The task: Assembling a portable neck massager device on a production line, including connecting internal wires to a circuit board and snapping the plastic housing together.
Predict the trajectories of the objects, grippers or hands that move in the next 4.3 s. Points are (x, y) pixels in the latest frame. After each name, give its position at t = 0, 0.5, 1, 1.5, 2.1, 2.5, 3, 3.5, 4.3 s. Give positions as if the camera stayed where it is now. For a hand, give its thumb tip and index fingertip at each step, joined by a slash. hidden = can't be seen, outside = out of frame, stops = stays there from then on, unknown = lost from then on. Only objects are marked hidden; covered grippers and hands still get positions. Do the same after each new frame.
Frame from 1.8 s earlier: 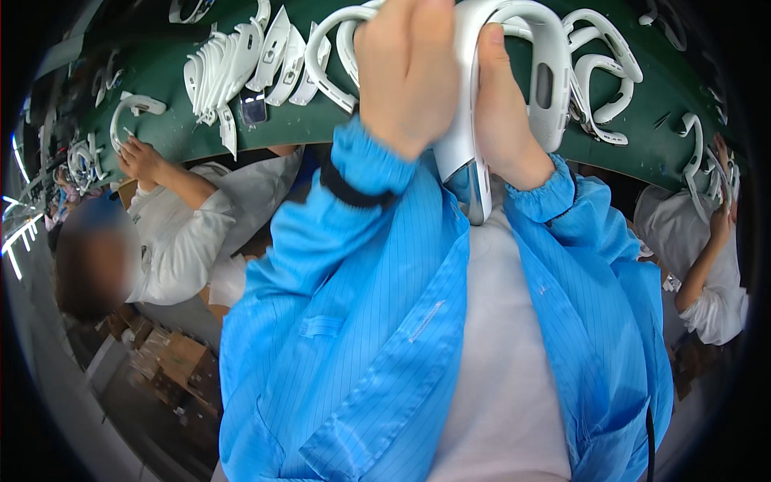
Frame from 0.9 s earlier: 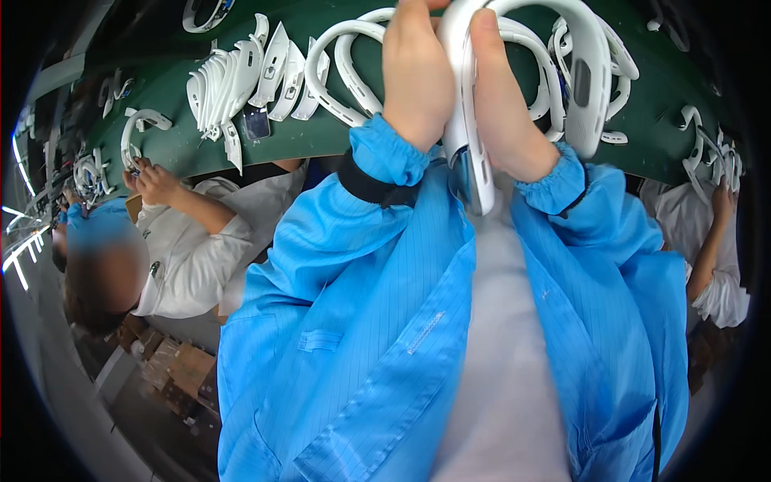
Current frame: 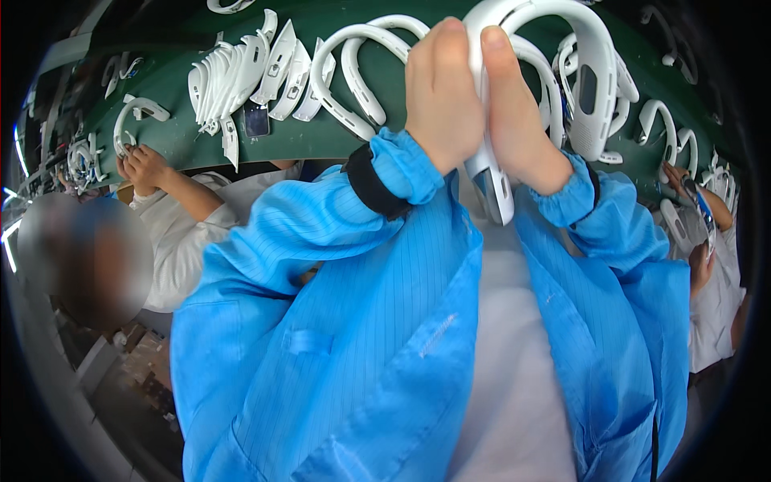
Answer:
white U-shaped neck massager: (506, 12) (467, 54) (483, 119) (450, 55) (551, 47) (547, 56) (529, 50) (576, 89) (570, 98)
left hand: (472, 45)/(461, 27) (458, 62)/(452, 59) (463, 66)/(464, 89) (451, 68)/(440, 52) (463, 37)/(490, 48) (472, 28)/(510, 45) (469, 57)/(482, 45) (496, 53)/(514, 15) (560, 145)/(548, 130)
right hand: (490, 31)/(433, 70) (475, 58)/(433, 83) (488, 79)/(434, 110) (463, 55)/(425, 90) (501, 66)/(462, 70) (513, 68)/(477, 58) (500, 54)/(462, 72) (498, 42)/(455, 30) (514, 101)/(468, 84)

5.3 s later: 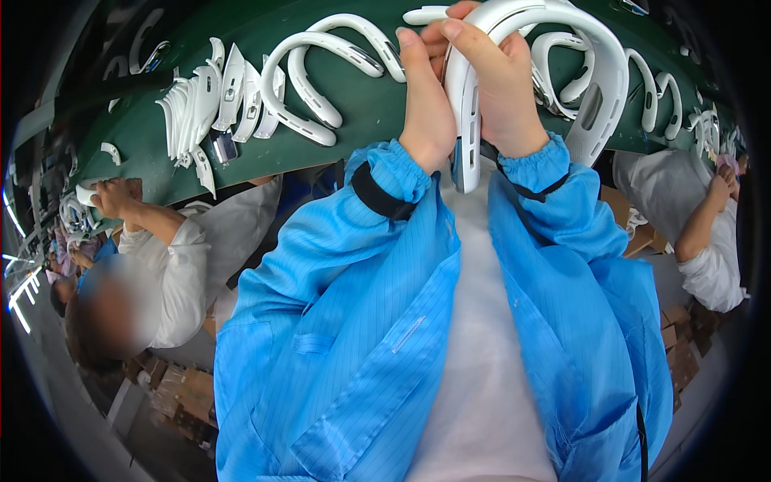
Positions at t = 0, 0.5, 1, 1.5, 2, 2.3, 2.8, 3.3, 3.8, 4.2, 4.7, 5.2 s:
white U-shaped neck massager: (512, 14) (574, 36) outside outside (625, 13) (674, 73) (614, 28) (639, 59) (650, 104) (650, 90) (570, 46) (516, 68)
left hand: (394, 26)/(465, 30) (584, 154)/(580, 102) (583, 204)/(594, 120) (610, 93)/(583, 61) (586, 13)/(585, 0) (647, 102)/(621, 2) (518, 2)/(543, 1) (581, 39)/outside (621, 133)/(621, 37) (644, 122)/(636, 73) (519, 27)/(553, 42) (472, 19)/(514, 37)
right hand: (452, 23)/(448, 24) (522, 60)/(495, 62) (640, 222)/(558, 180) (568, 9)/outside outside/(531, 29) (572, 44)/(548, 36) (567, 20)/(557, 14) (595, 59)/(578, 46) (590, 113)/(550, 65) (609, 83)/(567, 70) (512, 34)/(492, 52) (508, 37)/(476, 47)

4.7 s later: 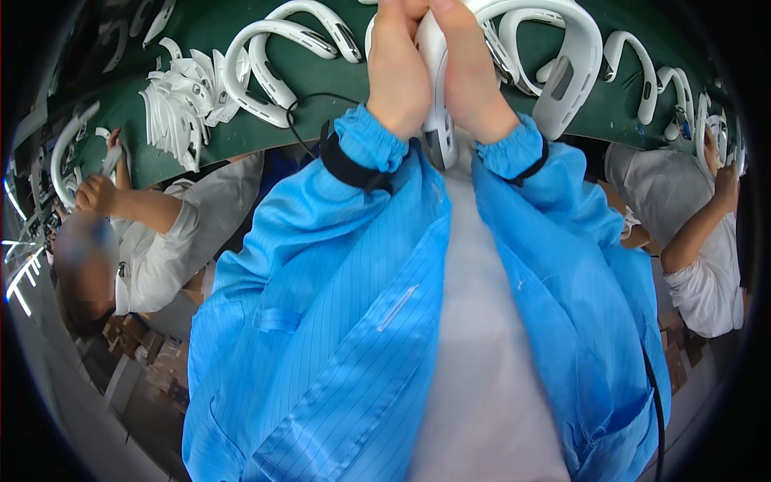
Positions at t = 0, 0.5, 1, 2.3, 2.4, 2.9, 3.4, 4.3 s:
white U-shaped neck massager: (494, 6) (436, 40) (438, 47) (452, 13) (460, 1) outside (475, 9) (444, 11)
left hand: outside/(473, 4) outside/(441, 6) (397, 0)/(460, 10) (353, 28)/(471, 75) (415, 40)/(477, 88) (320, 1)/(392, 16) outside outside
right hand: (420, 2)/(400, 25) (419, 6)/(384, 23) (447, 4)/(409, 25) outside/(425, 5) outside outside outside outside

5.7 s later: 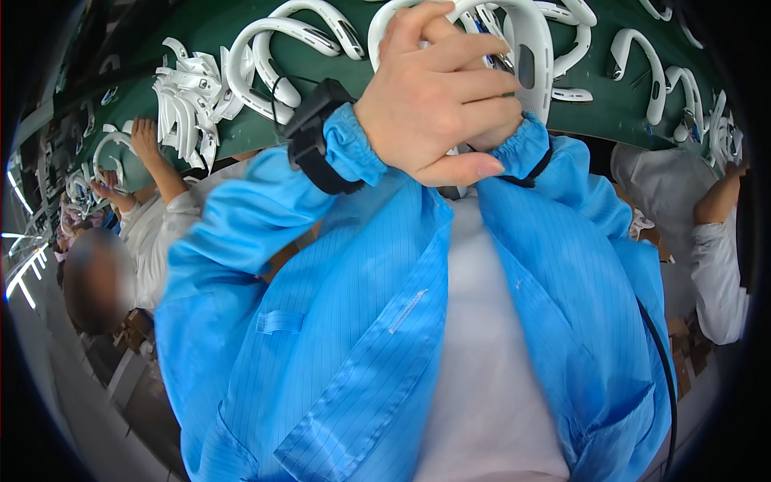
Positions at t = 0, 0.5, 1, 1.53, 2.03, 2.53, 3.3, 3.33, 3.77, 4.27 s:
white U-shaped neck massager: (512, 10) outside (568, 43) (491, 37) (503, 42) (511, 44) outside outside (558, 11) (623, 48)
left hand: (499, 153)/(516, 77) (521, 159)/(543, 87) (253, 125)/(274, 110) (346, 219)/(357, 221) (361, 218)/(358, 221) (148, 86)/outside (518, 145)/(517, 76) (530, 154)/(528, 86) (512, 232)/(544, 148) (530, 172)/(559, 81)
right hand: (437, 13)/(416, 12) (414, 64)/(399, 37) (577, 63)/(532, 66) (496, 50)/(466, 69) (506, 35)/(478, 58) (513, 36)/(483, 57) (481, 3)/(438, 12) (491, 5)/(447, 9) (477, 89)/(442, 59) (523, 45)/(517, 39)

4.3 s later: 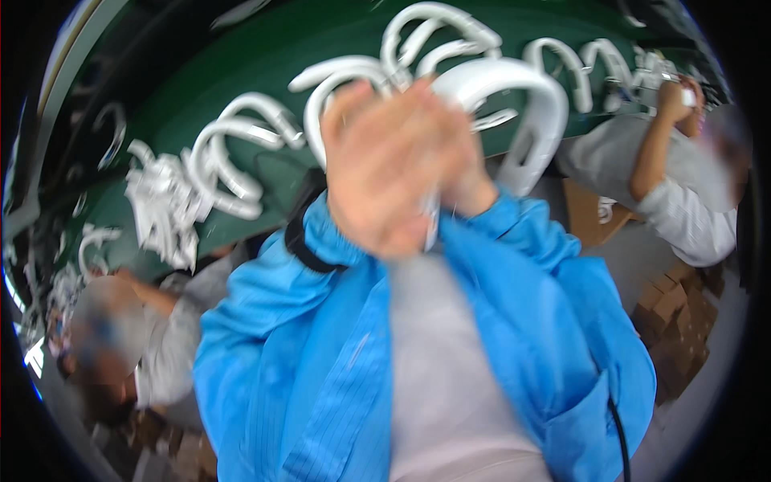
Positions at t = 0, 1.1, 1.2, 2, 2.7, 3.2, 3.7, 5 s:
white U-shaped neck massager: (488, 76) (421, 102) (426, 96) (393, 89) (394, 81) (422, 79) (382, 69) (299, 62)
left hand: (423, 223)/(437, 139) (339, 114)/(389, 101) (340, 116)/(391, 103) (317, 129)/(364, 119) (391, 164)/(364, 155) (387, 189)/(376, 157) (395, 161)/(357, 138) (295, 133)/(314, 112)
right hand: (414, 111)/(412, 104) (370, 143)/(347, 120) (371, 143)/(345, 123) (359, 122)/(344, 126) (430, 63)/(364, 99) (429, 26)/(395, 61) (400, 49)/(361, 70) (343, 89)/(321, 92)

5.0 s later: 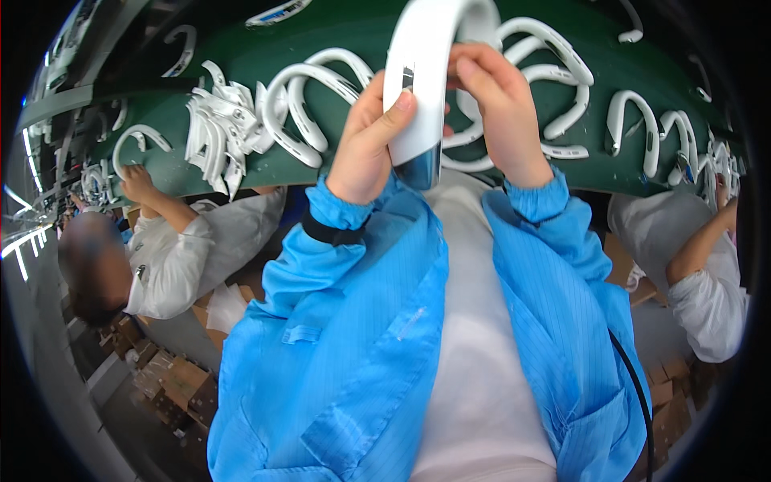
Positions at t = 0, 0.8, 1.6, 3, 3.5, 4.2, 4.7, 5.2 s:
white U-shaped neck massager: (428, 24) (439, 34) outside hidden hidden hidden hidden hidden
white neck massager with open housing: (542, 30) (542, 30) (542, 30) (542, 30) (542, 30) (542, 30) outside outside
left hand: (406, 85)/(424, 76) (388, 43)/(456, 65) (190, 139)/(221, 53) unknown
right hand: (462, 65)/(439, 59) (406, 145)/(429, 47) (496, 192)/(468, 92) unknown

